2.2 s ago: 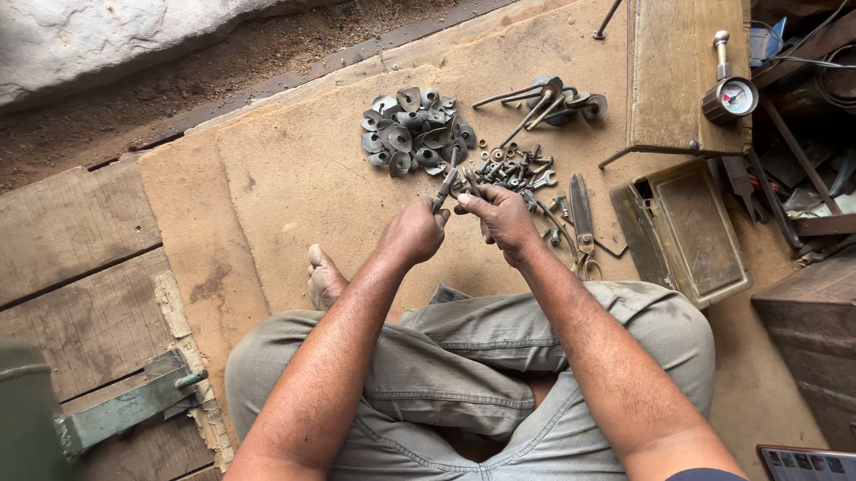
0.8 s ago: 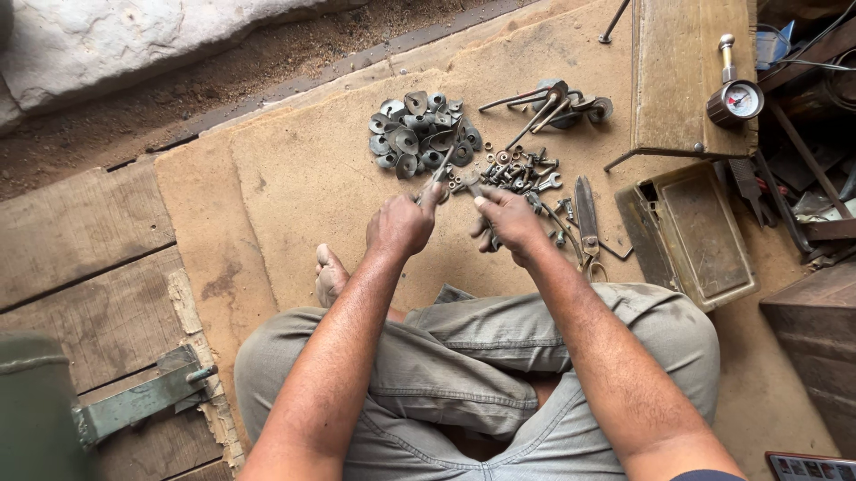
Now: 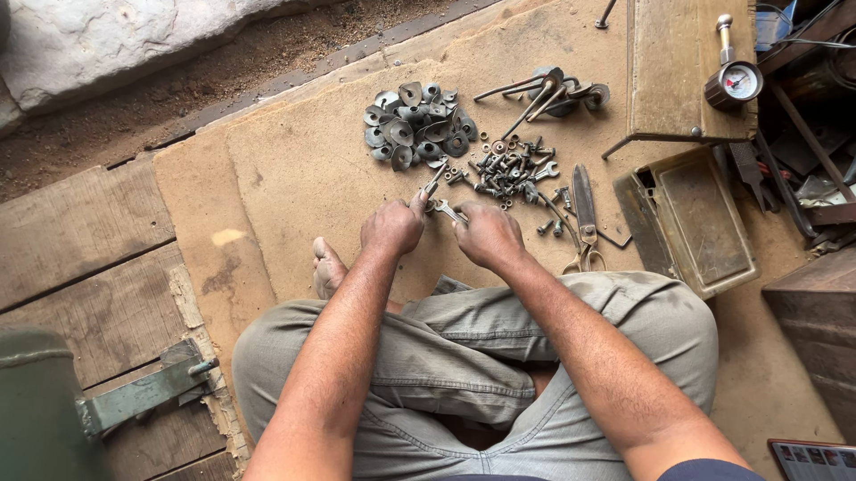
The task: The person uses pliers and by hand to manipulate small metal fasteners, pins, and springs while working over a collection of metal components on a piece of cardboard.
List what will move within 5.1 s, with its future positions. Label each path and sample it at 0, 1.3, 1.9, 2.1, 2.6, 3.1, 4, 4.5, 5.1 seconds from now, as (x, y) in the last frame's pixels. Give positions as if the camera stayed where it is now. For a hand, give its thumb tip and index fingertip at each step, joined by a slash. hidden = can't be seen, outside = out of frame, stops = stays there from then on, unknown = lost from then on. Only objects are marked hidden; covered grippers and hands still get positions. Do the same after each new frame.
open-ended steel wrench: (459, 219) (457, 212) (441, 210) (440, 208) (443, 209) (441, 209) (458, 211) (454, 205) (449, 212)
right hand: (458, 225)/(460, 214) (466, 219)/(463, 210) (454, 225)/(456, 218) (447, 232)/(449, 224) (451, 230)/(454, 211) (448, 230)/(453, 213) (463, 219)/(451, 214) (464, 205)/(446, 202) (443, 213)/(468, 211)

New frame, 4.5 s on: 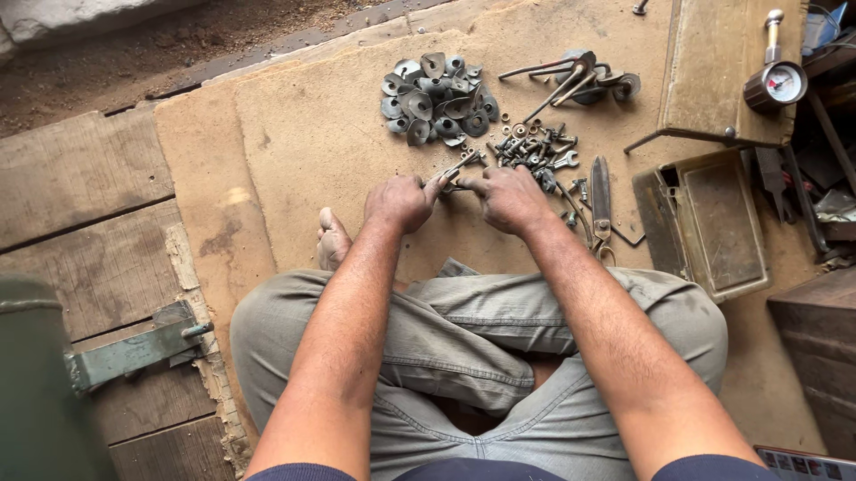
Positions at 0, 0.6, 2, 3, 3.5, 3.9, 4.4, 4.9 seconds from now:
metal pliers: (432, 187) (428, 189) (435, 187) (433, 186) (438, 206) (453, 209) (478, 213) (468, 200)
open-ended steel wrench: (469, 187) (463, 194) (472, 194) (472, 193) (471, 214) (515, 259) (570, 214) (548, 206)
bent hook bolt with washer and nut: (453, 170) (452, 172) (456, 170) (455, 168) (455, 192) (474, 188) (506, 175) (507, 163)
left hand: (444, 179)/(420, 198) (445, 179)/(416, 203) (447, 177)/(419, 199) (448, 176)/(417, 200) (443, 201)/(419, 210) (460, 200)/(436, 222) (498, 206)/(465, 234) (486, 214)/(463, 211)
right hand: (480, 188)/(461, 183) (457, 194)/(483, 194) (472, 201)/(484, 201) (478, 197)/(491, 203) (470, 216)/(484, 214) (514, 263)/(521, 265) (557, 187)/(545, 211) (530, 167)/(516, 184)

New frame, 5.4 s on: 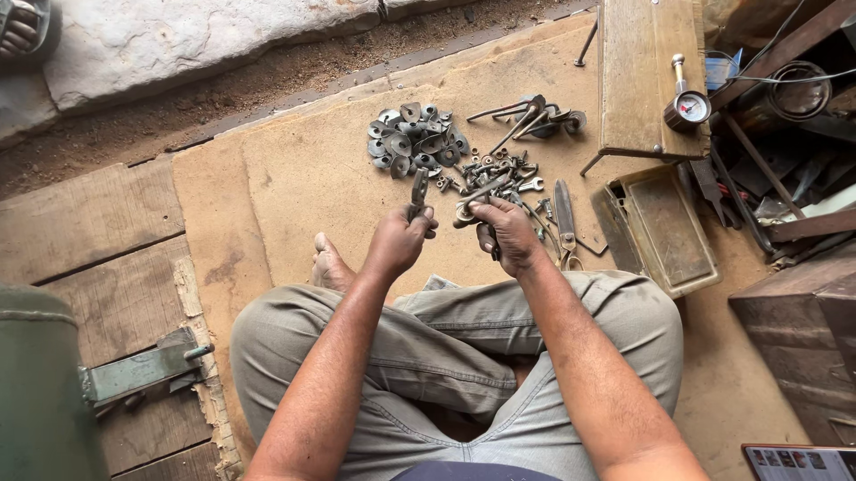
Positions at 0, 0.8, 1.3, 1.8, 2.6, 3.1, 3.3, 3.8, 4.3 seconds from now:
metal pliers: (417, 198) (411, 200) (398, 198) (397, 199) (396, 196) (393, 194) stops
open-ended steel wrench: (492, 237) (485, 217) (498, 205) (496, 208) stops
bent hook bolt with washer and nut: (480, 195) (466, 213) (456, 206) (459, 197) (456, 202) (453, 209) (452, 211) (450, 215) (449, 207)
left hand: (431, 212)/(431, 223) (438, 216)/(439, 216) (430, 209)/(430, 210) (432, 203)/(433, 212) (427, 202)/(430, 207) (421, 203)/(426, 200) (421, 203)/(425, 198) (426, 204)/(424, 205) (416, 199)/(419, 208)
right hand: (474, 206)/(467, 205) (470, 219)/(457, 202) (480, 196)/(477, 196) (485, 191)/(481, 200) (481, 198)/(479, 206) (474, 205)/(474, 202) (472, 207)/(471, 202) (472, 211)/(462, 207) (484, 207)/(468, 203)

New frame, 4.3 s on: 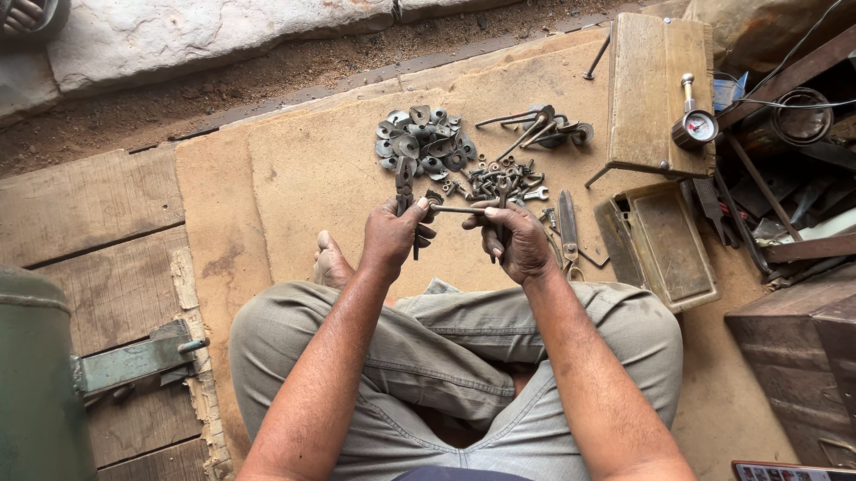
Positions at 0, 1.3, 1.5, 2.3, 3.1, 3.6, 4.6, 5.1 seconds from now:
metal pliers: (405, 195) (430, 240) stops
open-ended steel wrench: (500, 214) (496, 225) (480, 226) (501, 226) (507, 222) stops
bent hook bolt with washer and nut: (457, 210) (463, 218) (448, 222) (477, 220) stops
left hand: (425, 201)/(427, 209) (429, 213)/(423, 225) (436, 199)/(438, 203) (469, 221)/(474, 215) (475, 230)/(470, 218) (471, 229)/(470, 218) (469, 215)/(467, 212) (465, 223)/(463, 222)
right hand: (493, 211)/(477, 207) (476, 222)/(476, 224) (458, 230)/(455, 231) (490, 209)/(483, 217) (490, 223)/(487, 207) stops

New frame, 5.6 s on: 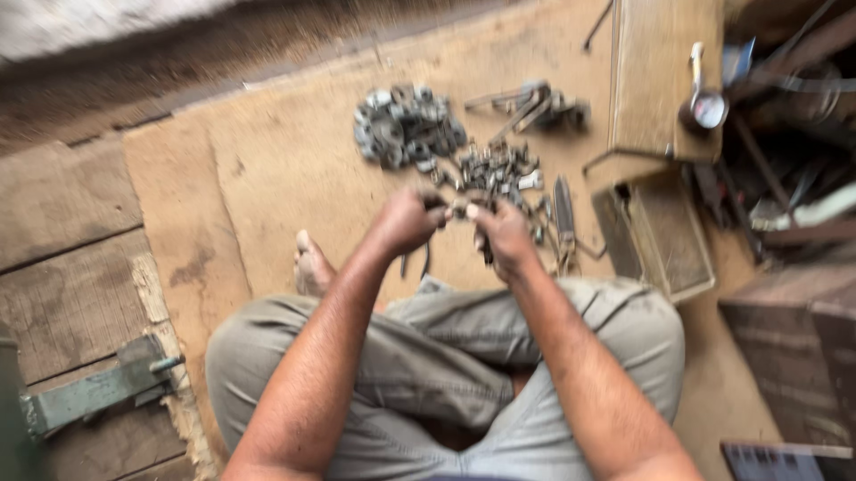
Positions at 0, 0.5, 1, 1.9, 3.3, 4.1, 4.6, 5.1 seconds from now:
open-ended steel wrench: (490, 224) (476, 227) (448, 195) (454, 172) (461, 176) (442, 219) (458, 191) (444, 224)
bent hook bolt with washer and nut: (453, 208) (418, 199) (421, 198) (424, 197) (424, 194) (421, 196) (424, 197) (427, 201)
left hand: (451, 216)/(446, 211) (411, 204)/(409, 200) (418, 207)/(415, 209) (415, 223)/(414, 215) (412, 217)/(410, 211) (411, 218)/(411, 209) (408, 218)/(411, 214) (417, 219)/(415, 212)
right hand: (469, 211)/(470, 203) (472, 203)/(464, 212) (452, 215)/(456, 216) (460, 211)/(460, 206) (461, 214)/(461, 209) (453, 219)/(458, 212) (454, 225)/(463, 234) (447, 224)/(457, 216)

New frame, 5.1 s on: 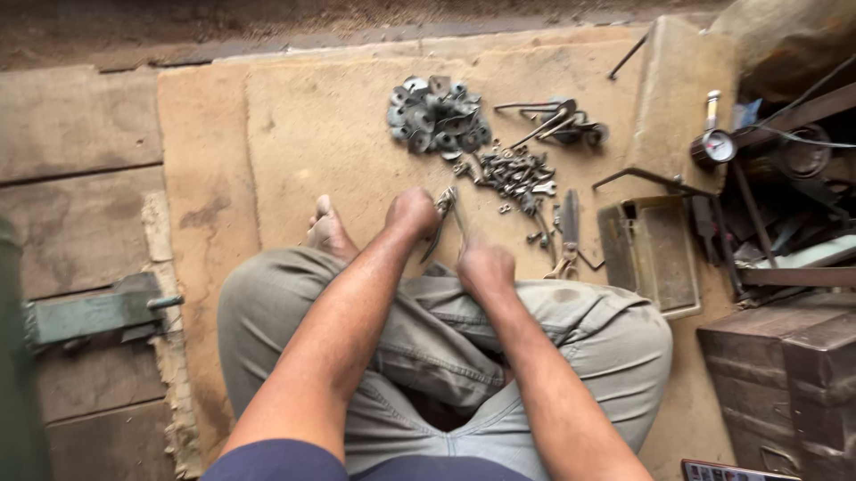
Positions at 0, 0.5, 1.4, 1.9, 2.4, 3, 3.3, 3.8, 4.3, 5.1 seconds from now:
open-ended steel wrench: (460, 224) (474, 195) (457, 227) (485, 194) (507, 194) (478, 196) (468, 201) (470, 197) (481, 192) (477, 194)
bent hook bolt with washer and nut: (443, 202) (448, 200) (446, 204) (450, 200) (454, 191) (438, 181) stops
left hand: (430, 217)/(429, 211) (428, 215)/(429, 212) (432, 215)/(432, 211) (431, 221)/(429, 216) (445, 200)/(445, 200) (451, 192)/(448, 188) (448, 194)/(440, 181) (450, 188)/(446, 183) (452, 184)/(446, 184) (447, 184)/(437, 187)
right hand: (463, 225)/(472, 220) (464, 215)/(468, 217) (459, 221)/(468, 229) (471, 213)/(473, 204) (489, 214)/(482, 228) (473, 221)/(479, 233) (465, 224)/(474, 233) (468, 219)/(476, 225) (483, 204)/(484, 210) (476, 211)/(481, 218)

